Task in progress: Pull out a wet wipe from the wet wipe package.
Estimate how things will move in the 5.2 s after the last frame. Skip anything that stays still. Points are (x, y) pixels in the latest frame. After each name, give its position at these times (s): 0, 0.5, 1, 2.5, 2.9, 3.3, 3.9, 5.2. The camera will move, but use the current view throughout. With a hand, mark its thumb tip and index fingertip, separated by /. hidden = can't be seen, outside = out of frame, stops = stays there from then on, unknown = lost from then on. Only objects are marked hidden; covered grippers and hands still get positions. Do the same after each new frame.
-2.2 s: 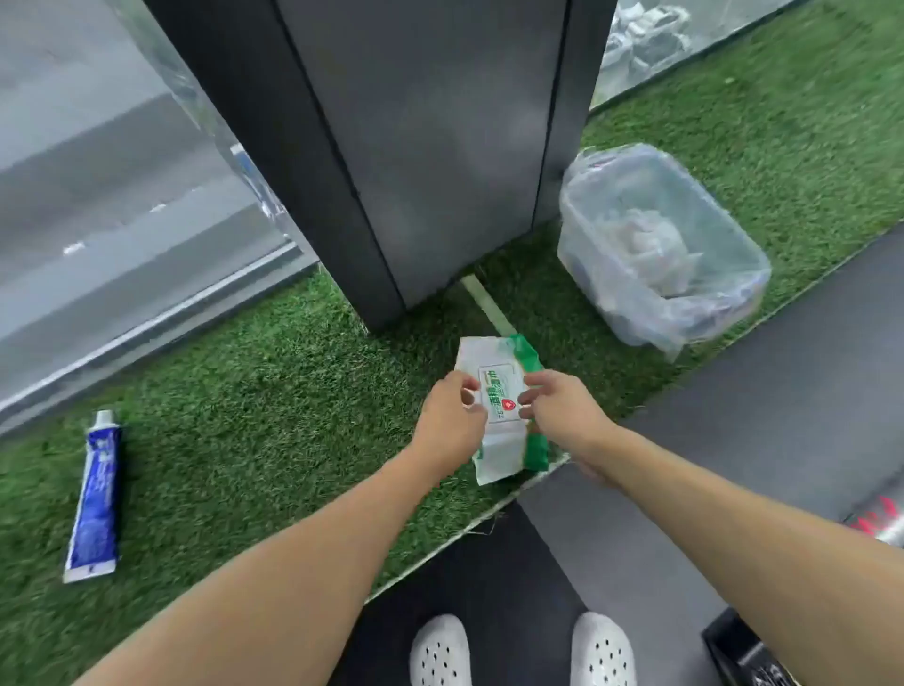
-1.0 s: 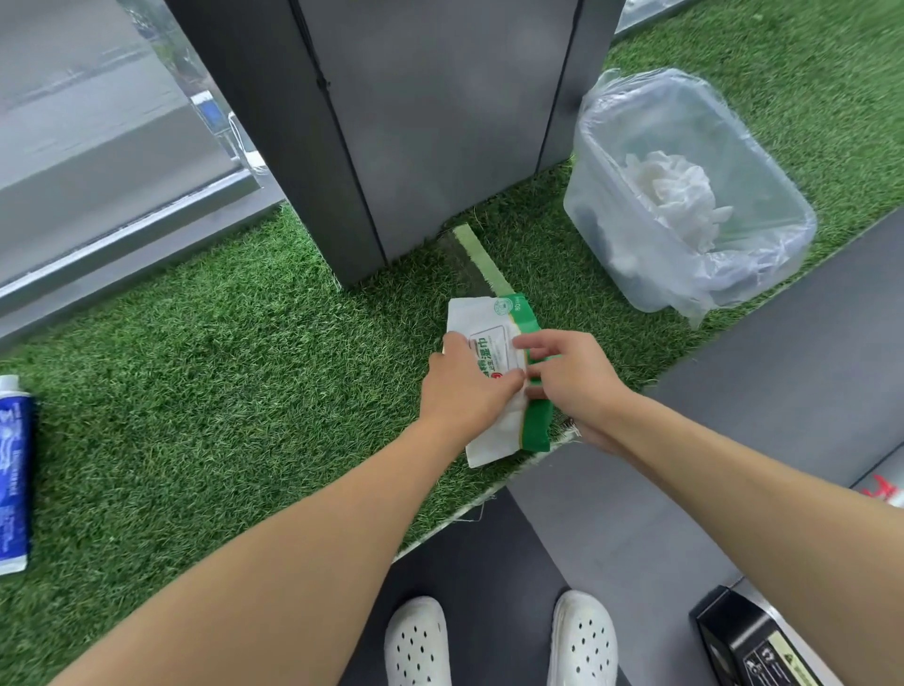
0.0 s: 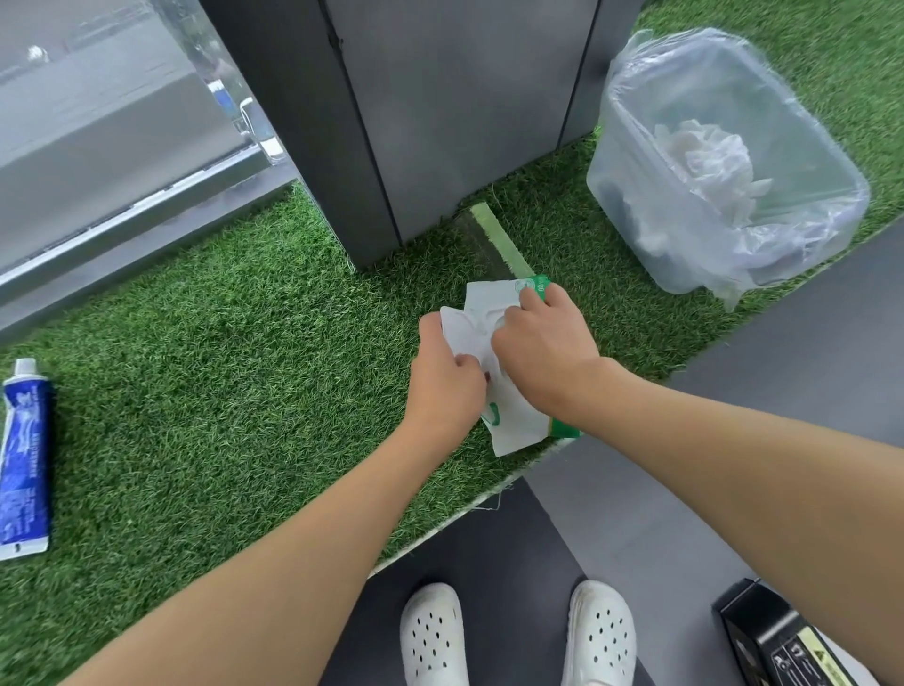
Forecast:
white and green wet wipe package: (506, 382) (510, 384) (526, 370) (532, 378) (525, 386) (525, 399) (524, 364) (512, 351)
white wet wipe: hidden hidden hidden (530, 333) (502, 333) (501, 314) (455, 376) (459, 474)
left hand: (458, 359)/(462, 320) (464, 361)/(464, 324) (464, 366)/(497, 316) (514, 315)/(517, 336) (473, 275)/(482, 305) (448, 281)/(464, 310) (447, 334)/(443, 340) (494, 393)/(517, 345)
right hand: (526, 345)/(517, 353) (530, 351)/(518, 346) (530, 332)/(538, 341) (528, 337)/(541, 344) (539, 353)/(538, 345) (547, 295)/(525, 296) (544, 381)/(520, 374) (558, 400)/(521, 352)

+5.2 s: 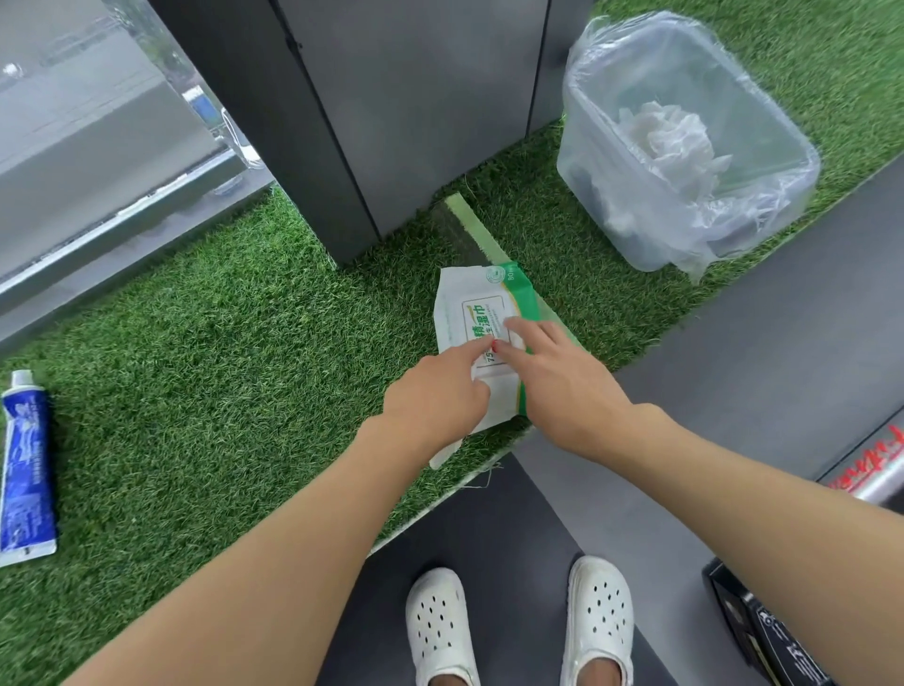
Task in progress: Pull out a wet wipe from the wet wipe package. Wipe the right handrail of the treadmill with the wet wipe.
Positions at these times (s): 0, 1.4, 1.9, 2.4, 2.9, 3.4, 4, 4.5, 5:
white and green wet wipe package: (486, 334) hidden hidden hidden hidden hidden hidden outside outside

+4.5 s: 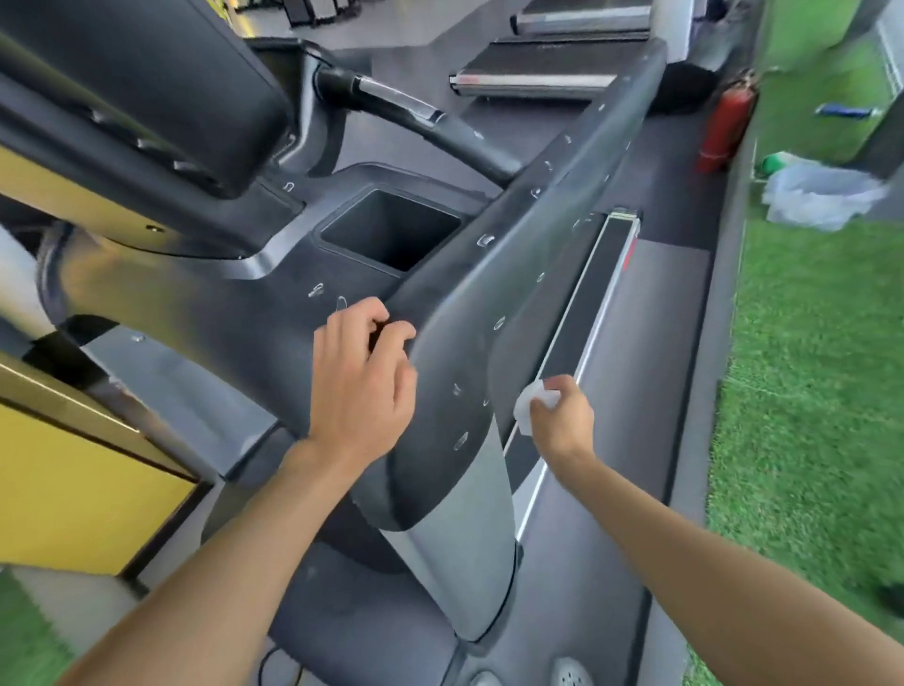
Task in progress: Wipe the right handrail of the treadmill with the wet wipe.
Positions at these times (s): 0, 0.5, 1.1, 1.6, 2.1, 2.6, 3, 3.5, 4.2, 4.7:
white wet wipe: (533, 406) (496, 374) (500, 395) (498, 421) (481, 456) (462, 475) (459, 483) (421, 511) (366, 516) (384, 509)
left hand: (387, 355)/(398, 339) (393, 372)/(401, 333) (389, 380)/(401, 336) (395, 381)/(400, 343) (393, 399)/(399, 347) (385, 413)/(386, 390) (365, 430)/(378, 382) (358, 428)/(375, 376) stops
right hand: (549, 403)/(540, 385) (503, 386)/(490, 376) (503, 399)/(495, 398) (499, 424)/(490, 424) (485, 455)/(476, 457) (464, 478)/(455, 479) (459, 493)/(447, 494) (441, 522)/(420, 517) (403, 528)/(377, 519) (427, 530)/(386, 512)

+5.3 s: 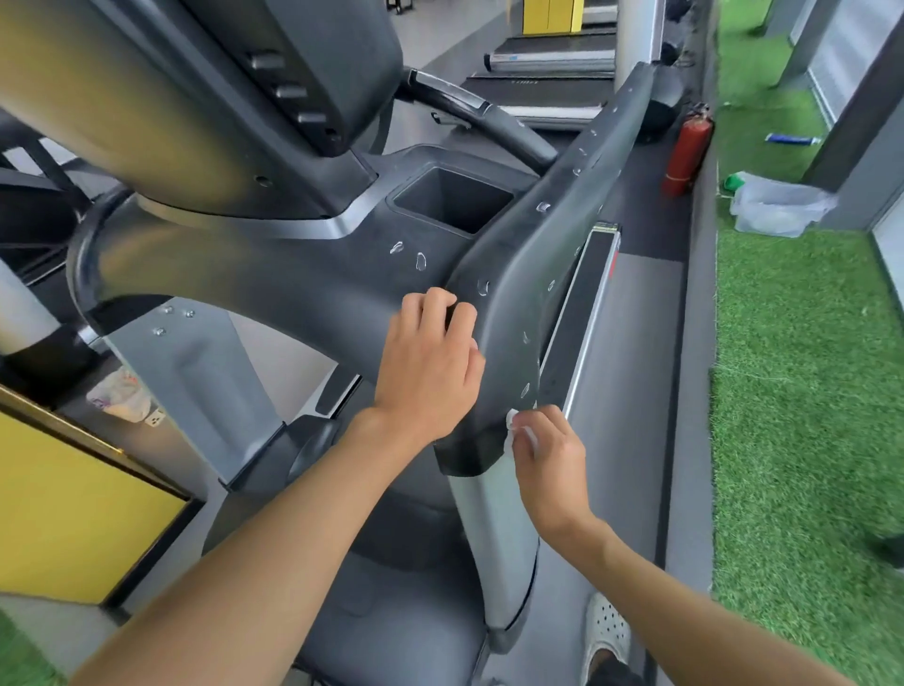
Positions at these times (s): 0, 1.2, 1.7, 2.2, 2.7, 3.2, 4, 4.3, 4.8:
white wet wipe: (516, 427) (545, 340) (547, 363) (546, 365) (543, 369) (542, 372) (536, 400) (533, 401) (527, 402)
left hand: (462, 339)/(455, 331) (468, 333)/(469, 299) (469, 333)/(470, 299) (469, 334)/(469, 299) (469, 334)/(468, 301) (466, 343)/(461, 306) (464, 385)/(477, 290) stops
right hand: (522, 428)/(510, 432) (550, 352)/(539, 339) (550, 366)/(546, 356) (553, 371)/(545, 362) (551, 371)/(544, 365) (551, 368)/(541, 365) (543, 391)/(535, 395) (539, 395)/(533, 398) (536, 395)/(528, 396)

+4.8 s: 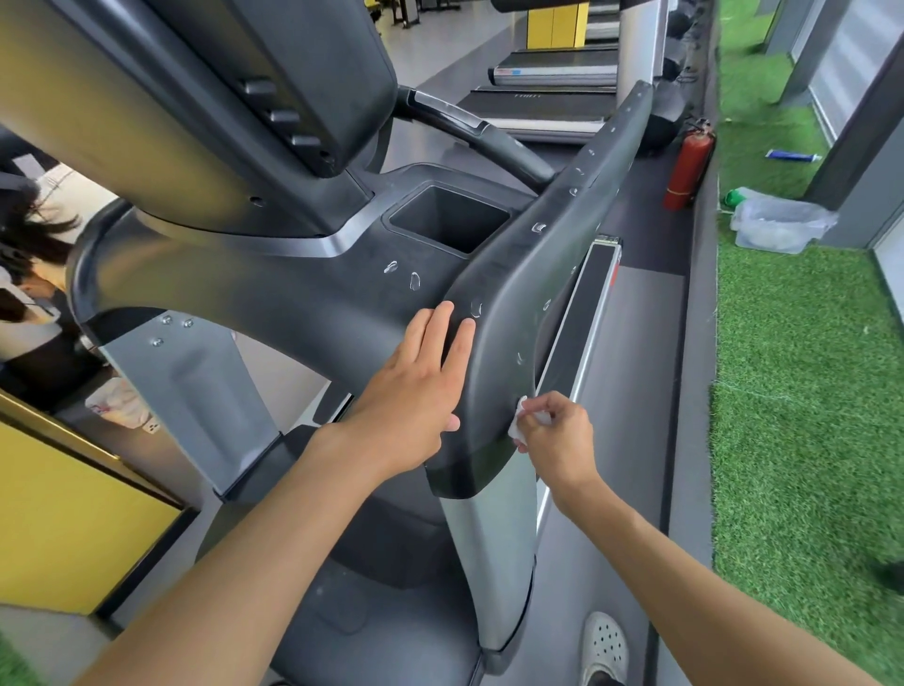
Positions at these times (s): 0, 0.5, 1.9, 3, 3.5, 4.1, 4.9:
white wet wipe: (521, 423) (506, 445) (427, 468) (493, 448) (527, 421) (536, 392) (535, 360)
left hand: (458, 404)/(467, 310) (457, 406)/(464, 310) (455, 406)/(463, 312) (457, 406)/(466, 310) (452, 413)/(465, 314) (428, 389)/(463, 315) (421, 387)/(467, 314)
right hand: (530, 416)/(521, 417) (514, 435)/(511, 435) (461, 477)/(439, 473) (505, 437)/(487, 435) (533, 416)/(520, 412) (544, 390)/(532, 382) (542, 365)/(524, 360)

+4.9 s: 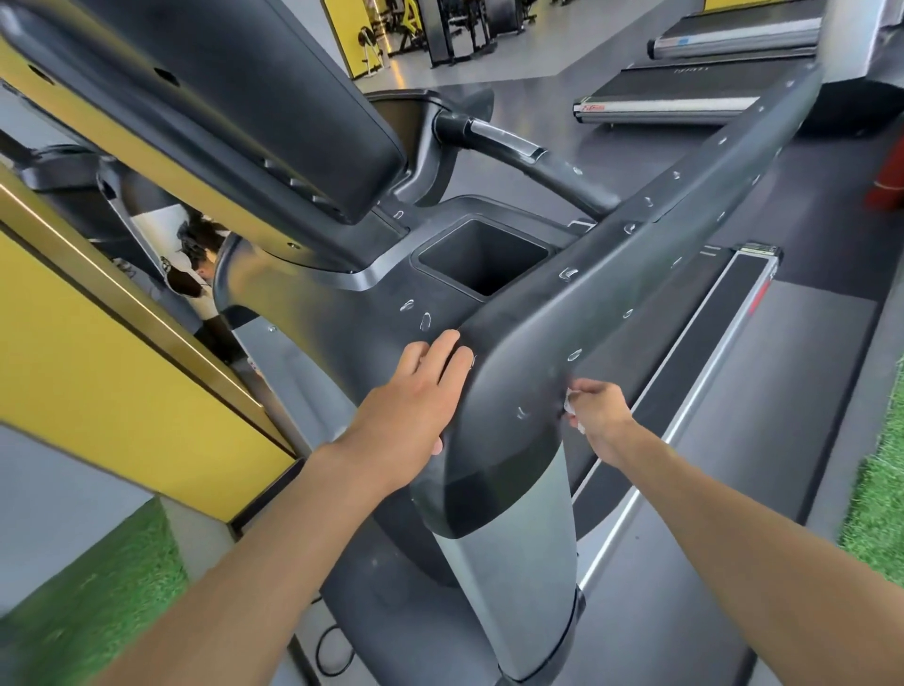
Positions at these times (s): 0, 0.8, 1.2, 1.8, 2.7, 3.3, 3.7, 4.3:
white wet wipe: (571, 406) (559, 430) (540, 450) (504, 475) (433, 475) (397, 473) (434, 456) (529, 448)
left hand: (408, 428)/(461, 364) (405, 430)/(458, 364) (411, 433)/(456, 359) (404, 429)/(457, 353) (414, 429)/(456, 352) (388, 420)/(457, 353) (388, 418)/(456, 350) (441, 445)/(460, 350)
right hand: (577, 413)/(559, 404) (557, 431)/(556, 422) (541, 450)/(535, 448) (503, 476)/(487, 473) (451, 487)/(440, 483) (431, 485)/(421, 489) (462, 475)/(437, 454) (538, 456)/(517, 449)

